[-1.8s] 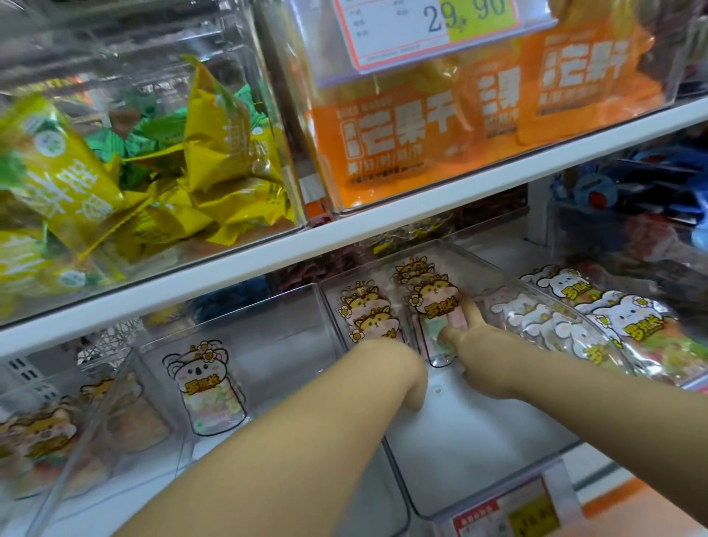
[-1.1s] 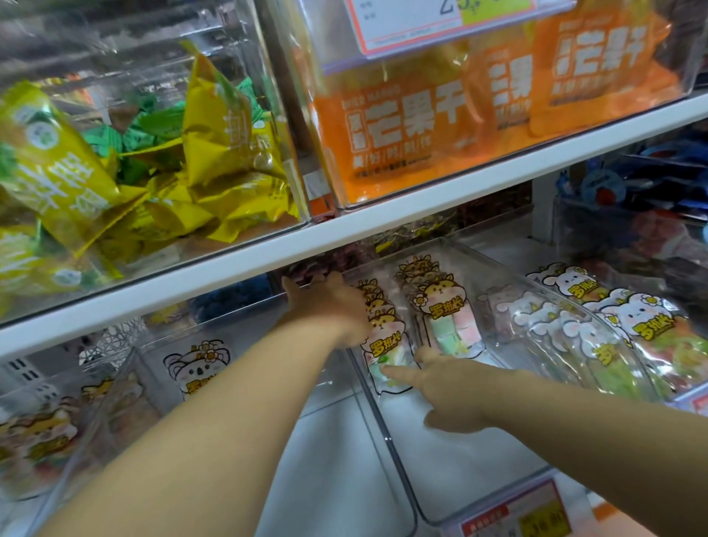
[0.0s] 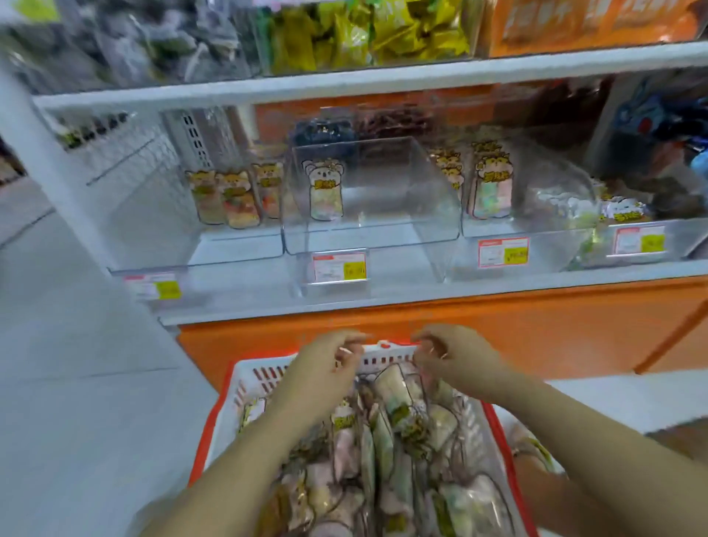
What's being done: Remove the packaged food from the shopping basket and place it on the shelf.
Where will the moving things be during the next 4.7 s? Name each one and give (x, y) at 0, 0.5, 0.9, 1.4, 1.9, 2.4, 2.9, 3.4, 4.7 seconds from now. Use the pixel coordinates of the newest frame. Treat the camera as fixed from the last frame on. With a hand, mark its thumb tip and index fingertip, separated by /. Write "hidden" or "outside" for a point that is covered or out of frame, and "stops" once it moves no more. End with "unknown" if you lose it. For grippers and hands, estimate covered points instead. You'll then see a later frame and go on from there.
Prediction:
tiger marshmallow pack: hidden (384, 443) (416, 378) (323, 378) (320, 397) (299, 370) (280, 380) (340, 388) hidden
tiger marshmallow pack: hidden (389, 397) (389, 397) (390, 386) (407, 362) (334, 377) (317, 391) (362, 413) hidden
tiger marshmallow pack: hidden hidden hidden hidden (395, 417) (395, 417) (398, 398) (404, 427) (535, 179)
left hand: (361, 353)/(375, 344) (362, 481)/(368, 428) (377, 480)/(390, 440) (334, 377)/(329, 370) (322, 401)/(324, 389) (338, 380)/(325, 370) (319, 385)/(304, 381) (354, 407)/(342, 380) (528, 211)/(500, 170)
right hand: (419, 355)/(410, 342) (393, 456)/(414, 457) (439, 400)/(451, 403) (372, 409)/(385, 395) (428, 368)/(437, 374) (367, 392)/(375, 380) (414, 418)/(420, 427) (387, 390)/(388, 384) (540, 188)/(534, 165)

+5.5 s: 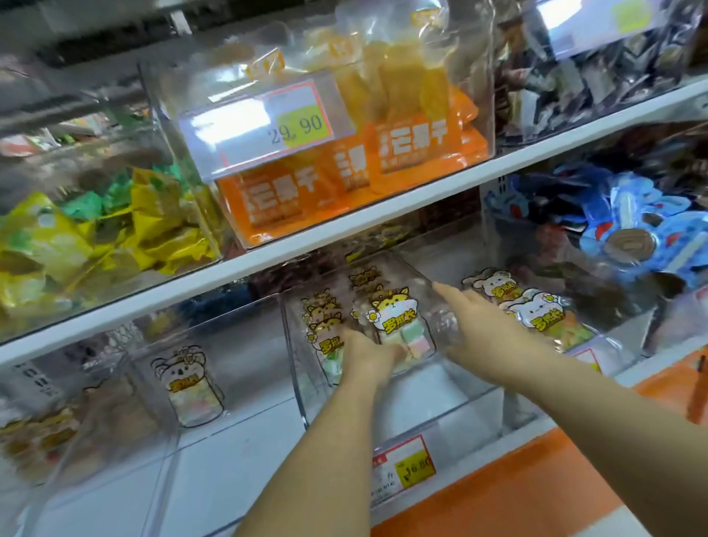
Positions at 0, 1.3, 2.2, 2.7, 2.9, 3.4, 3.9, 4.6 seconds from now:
tiger marshmallow pack: (398, 328) (402, 342) stops
left hand: (405, 356)/(361, 336) (400, 348)/(353, 336) outside outside outside outside outside outside
right hand: (443, 343)/(433, 279) (447, 330)/(438, 279) outside outside outside outside outside outside

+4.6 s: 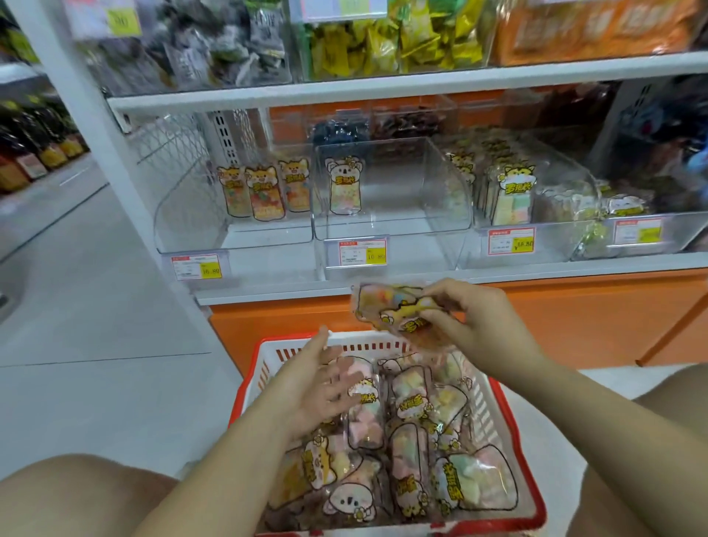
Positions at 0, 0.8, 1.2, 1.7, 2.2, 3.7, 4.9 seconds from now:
fox colorful candy pack: (418, 323) (340, 367) (422, 339) (408, 360) (351, 284) (234, 202) (235, 204)
fox colorful candy pack: (382, 304) (356, 335) (346, 343) (367, 330) (316, 262) (227, 175) (228, 175)
left hand: (332, 332)/(350, 355) (346, 343)/(348, 331) (340, 343)/(337, 323) (386, 333)/(392, 337) (350, 314)/(329, 272) (242, 236)/(246, 222) (238, 243)/(262, 223)
right hand: (421, 315)/(418, 307) (397, 381)/(379, 376) (432, 311)/(425, 315) (417, 328)/(420, 331) (362, 287)/(361, 240) (249, 199)/(245, 178) (290, 204)/(292, 197)

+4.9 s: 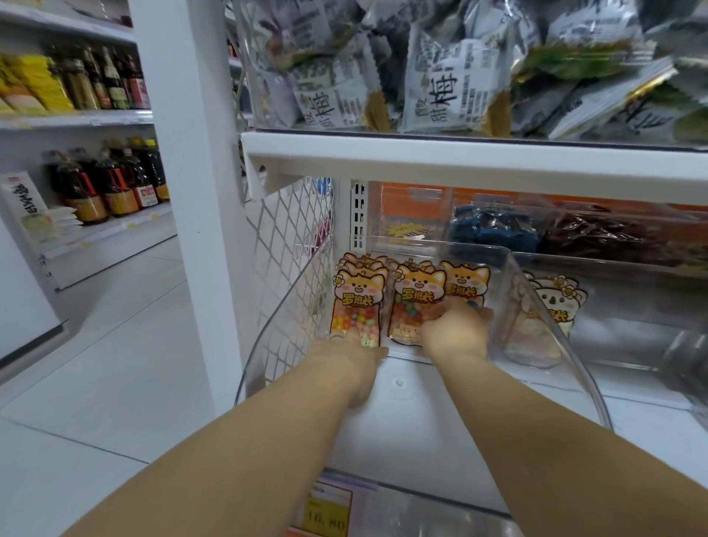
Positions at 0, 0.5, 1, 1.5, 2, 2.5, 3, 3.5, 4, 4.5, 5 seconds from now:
left hand: (350, 377)/(386, 345) (354, 382)/(382, 342) (358, 381)/(381, 337) (363, 380)/(383, 337) (443, 476)/(449, 405) outside outside outside outside outside outside
right hand: (438, 327)/(439, 314) (423, 331)/(432, 316) (436, 325)/(432, 321) (416, 339)/(420, 335) (507, 457)/(489, 413) outside outside outside outside outside outside

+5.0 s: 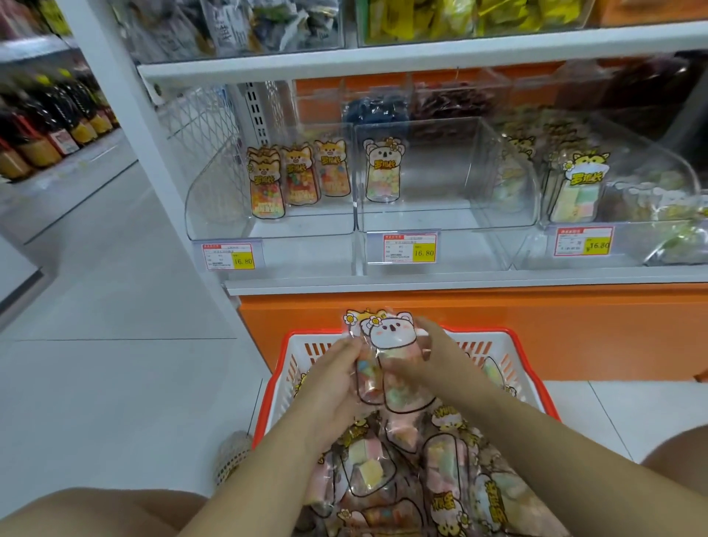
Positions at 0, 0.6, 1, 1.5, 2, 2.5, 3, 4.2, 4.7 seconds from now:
fox colorful candy pack: (366, 357) (303, 186) (305, 174) (332, 171) (330, 170) (330, 163) stops
koala ring candy pack: (400, 361) (392, 194) (382, 163) (364, 149) (370, 155) (370, 155) (412, 159) (385, 180) (416, 180)
left hand: (364, 345)/(375, 351) (303, 192)/(303, 176) (313, 184)/(312, 175) (337, 181)/(327, 166) (326, 190)/(303, 187) (354, 204)/(336, 171) (338, 222)/(334, 181) (337, 205)/(322, 176) (337, 207)/(322, 176)
right hand: (378, 366)/(403, 321) (370, 190)/(393, 171) (364, 155)/(385, 146) (354, 139)/(359, 135) (364, 146)/(368, 137) (363, 146)/(368, 137) (412, 151)/(422, 139) (392, 185)/(403, 177) (414, 180)/(419, 194)

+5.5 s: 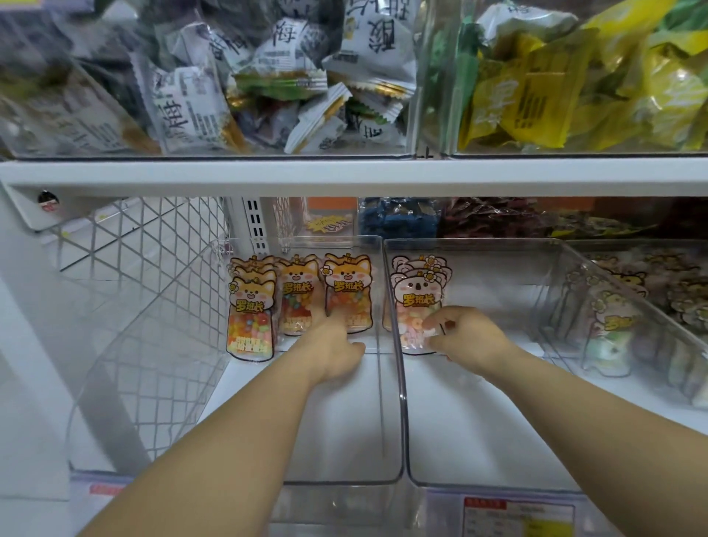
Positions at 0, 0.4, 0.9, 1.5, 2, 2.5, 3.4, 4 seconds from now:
koala ring candy pack: (419, 314) (419, 313) (419, 313) (421, 315) (420, 283) stops
left hand: (361, 346)/(349, 304) (363, 357)/(363, 313) (358, 360)/(360, 324) (340, 328)/(336, 292) (280, 383)/(272, 373) (288, 366)/(287, 310) (295, 378)/(286, 323) (306, 339)/(307, 332)
right hand: (428, 341)/(423, 327) (426, 346)/(417, 337) (422, 344)/(409, 342) (425, 321)/(403, 318) (351, 315)/(344, 319) (354, 319)/(349, 330) (355, 316)/(348, 330) (356, 316)/(343, 325)

